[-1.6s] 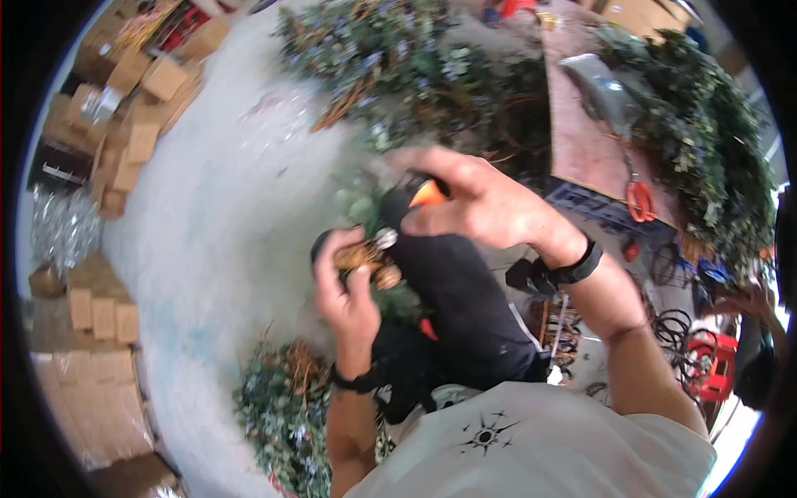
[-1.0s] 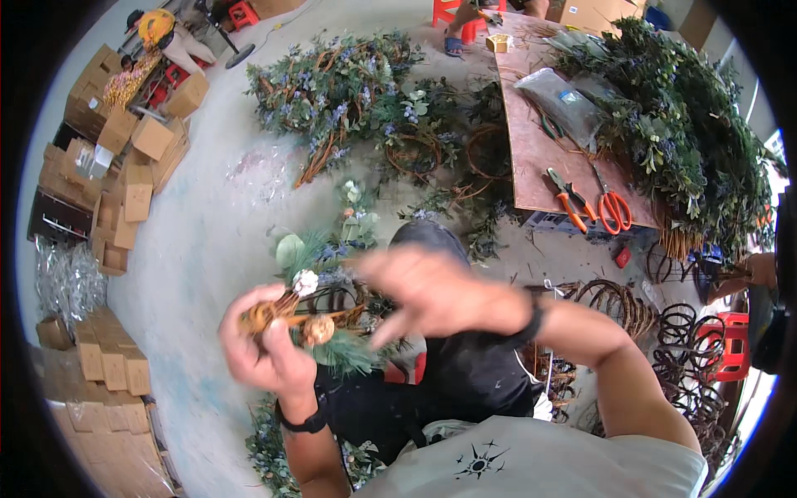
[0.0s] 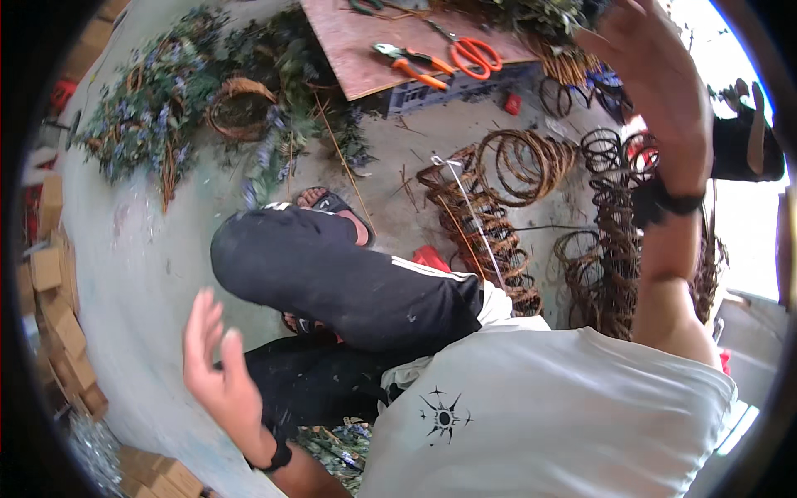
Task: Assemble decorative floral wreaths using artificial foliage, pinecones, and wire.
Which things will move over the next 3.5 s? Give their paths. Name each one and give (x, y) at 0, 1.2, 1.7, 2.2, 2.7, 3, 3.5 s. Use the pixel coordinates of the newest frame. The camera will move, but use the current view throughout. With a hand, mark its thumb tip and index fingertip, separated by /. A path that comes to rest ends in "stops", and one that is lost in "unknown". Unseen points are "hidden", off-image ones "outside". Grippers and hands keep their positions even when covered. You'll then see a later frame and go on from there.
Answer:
spiral rattan and wire cone frame: hidden (442, 184) (424, 193) (267, 303) (228, 344) (185, 318) (222, 351)
darker spiral rattan cone frame: hidden (455, 183) (446, 180) (451, 177) (495, 151) stops
left hand: (236, 330)/(210, 295) (493, 180)/(483, 193) (489, 207)/(470, 226) (163, 472)/(174, 464) outside/(210, 497) (209, 427)/(188, 428) (211, 341)/(198, 335)
right hand: (582, 16)/outside (486, 140)/(480, 131) (495, 161)/(491, 148) (478, 140)/(477, 128) (403, 111)/(372, 107) (216, 100)/(211, 99) (211, 344)/(190, 323)

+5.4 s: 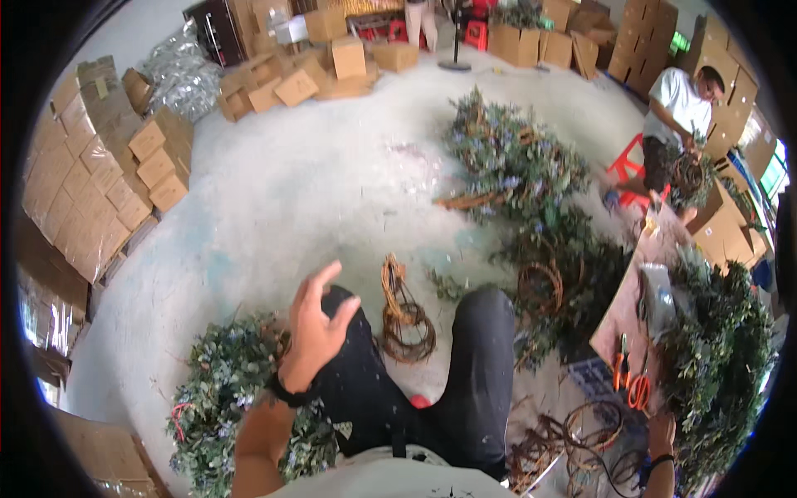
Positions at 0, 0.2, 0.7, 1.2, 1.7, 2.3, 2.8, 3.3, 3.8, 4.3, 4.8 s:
long-stemmed leafy sprig: hidden hidden (334, 360) (531, 245) (520, 256) (514, 263) (524, 237) (527, 249) (573, 257) (482, 260) (436, 291)
pine and leaf sprig with pinecone: hidden hidden hidden hidden hidden (276, 373) (141, 248) (417, 157) (490, 254) (486, 293) (441, 321)
left hand: (346, 301)/(327, 264) (352, 312)/(334, 279) (416, 395)/(414, 385) (382, 328)/(376, 312) (300, 382)/(294, 375) (280, 377)/(281, 373) (95, 107)/(92, 98) (330, 39)/(320, 40) (425, 136)/(423, 155) (430, 205)/(439, 224) (400, 243)/(414, 239)
right hand: (655, 421)/(654, 420) (627, 421)/(627, 420) (329, 292)/(327, 300) (514, 232)/(515, 226) unknown

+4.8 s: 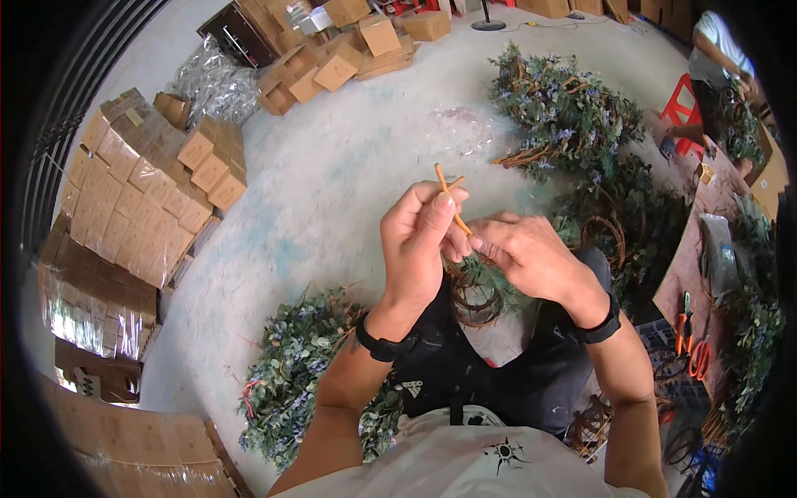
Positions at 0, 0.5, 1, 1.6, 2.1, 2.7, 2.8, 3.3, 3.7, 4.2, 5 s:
long-stemmed leafy sprig: (486, 243) (503, 267) (567, 253) (578, 254) (569, 265) (602, 251) (601, 249) (587, 246) (570, 265) (538, 255) (513, 245)
pine and leaf sprig with pinecone: (492, 274) (525, 298) (513, 276) (521, 278) (545, 307) (558, 284) (575, 286) (552, 272) (524, 304) (527, 303) (500, 294)
left hand: (442, 196)/(457, 191) (453, 206)/(481, 216) (466, 194)/(470, 186) (480, 190)/(475, 168) (471, 211)/(480, 195) (481, 198)/(477, 186) (481, 196)/(479, 185) (470, 189)/(471, 182) (473, 203)/(479, 190) (482, 241)/(494, 221) (470, 243)/(476, 228)
right hand: (478, 247)/(471, 235) (485, 257)/(470, 253) (488, 250)/(482, 229) (491, 249)/(484, 228) (495, 261)/(474, 240) (524, 257)/(509, 215) (522, 252)/(508, 213) (493, 241)/(486, 224) (494, 256)/(479, 265) (495, 270)/(481, 287) (483, 275)/(473, 282)

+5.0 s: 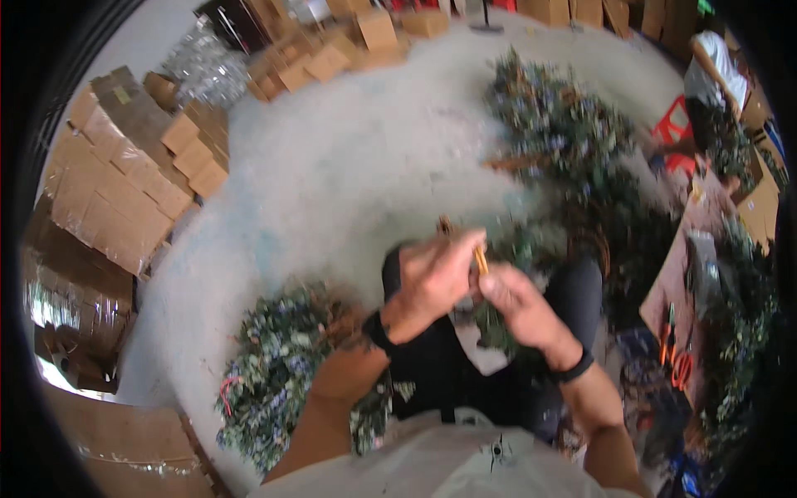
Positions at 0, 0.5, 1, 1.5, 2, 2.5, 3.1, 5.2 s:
spiral rattan and wire cone frame: (451, 268) (451, 268) (462, 269) (470, 263) (477, 269) (475, 266) (464, 259) (497, 268)
long-stemmed leafy sprig: (517, 255) (519, 260) (513, 242) (520, 234) (528, 235) (546, 241) hidden hidden
pine and leaf sprig with pinecone: (501, 305) (497, 315) (487, 304) (478, 308) (478, 310) (483, 309) (457, 298) (487, 307)
left hand: (473, 251)/(482, 236) (440, 239)/(435, 215) (466, 254)/(463, 239) (470, 255)/(469, 236) (494, 261)/(490, 240) (493, 262)/(485, 245) (456, 244)/(457, 232) (367, 328)/(364, 329)
right hand: (484, 284)/(470, 289) (486, 283)/(479, 287) (472, 267)/(471, 263) (474, 271)/(473, 270) (481, 279)/(485, 273) (501, 271)/(493, 254) (559, 305)/(557, 282) unknown

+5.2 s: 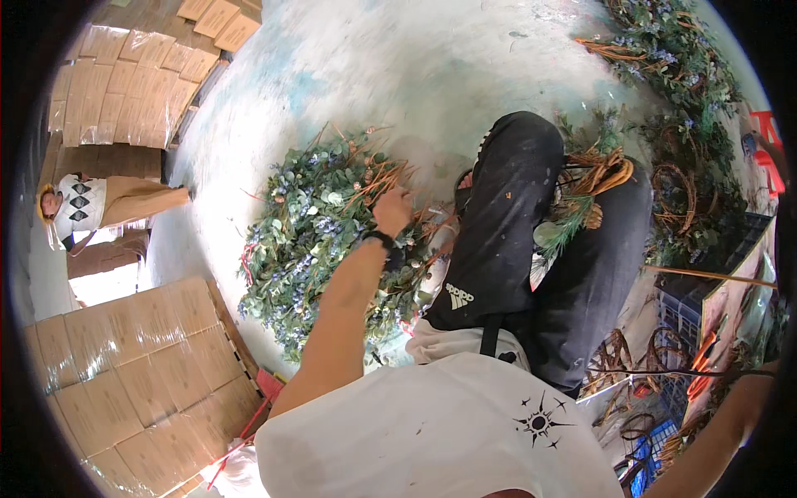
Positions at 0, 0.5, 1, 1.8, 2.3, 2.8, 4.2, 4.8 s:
long-stemmed leafy sprig: hidden hidden (715, 115) hidden hidden hidden (727, 245) (716, 252)
pine and leaf sprig with frosted pinecone: (374, 205) (86, 198) (715, 123) (729, 237) (711, 249) (696, 253) (688, 215) (680, 214)

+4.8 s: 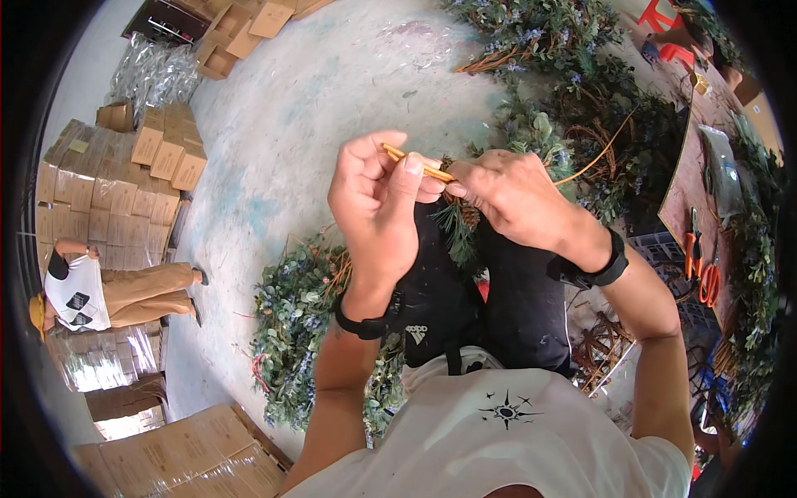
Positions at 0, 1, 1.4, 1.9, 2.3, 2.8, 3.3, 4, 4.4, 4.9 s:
spiral rattan and wire cone frame: (461, 202) hidden hidden (457, 174) (460, 175) (458, 178) (455, 178) (432, 188) (464, 182) (463, 178)
pine and leaf sprig with pinecone: (462, 230) (462, 230) (462, 230) (460, 228) (462, 230) (464, 229) (462, 229) (448, 243) (465, 231) (467, 230)
long-stemmed leafy sprig: (588, 164) (537, 148) (571, 107) (542, 107) (537, 111) (540, 115) (554, 118) (554, 131) (587, 133) (579, 132)
pine and leaf sprig with frosted pinecone: (529, 162) (513, 138) (506, 122) (491, 107) (489, 116) (488, 128) (481, 144) (469, 160) (508, 156) (495, 152)
left hand: (406, 155)/(398, 137) (436, 187)/(457, 205) (451, 152)/(467, 146) (444, 186)/(437, 163) (460, 189)/(443, 173) (466, 194)/(447, 158) (455, 191)/(443, 161) (437, 197)/(424, 173) (435, 189)/(424, 164) (442, 189)/(435, 161)
right hand: (463, 191)/(454, 174) (492, 174)/(479, 156) (484, 136)/(452, 122) (471, 154)/(442, 147) (475, 161)/(447, 153) (472, 174)/(444, 164) (469, 170)/(436, 149) (459, 213)/(437, 188) (585, 231)/(591, 210) unknown

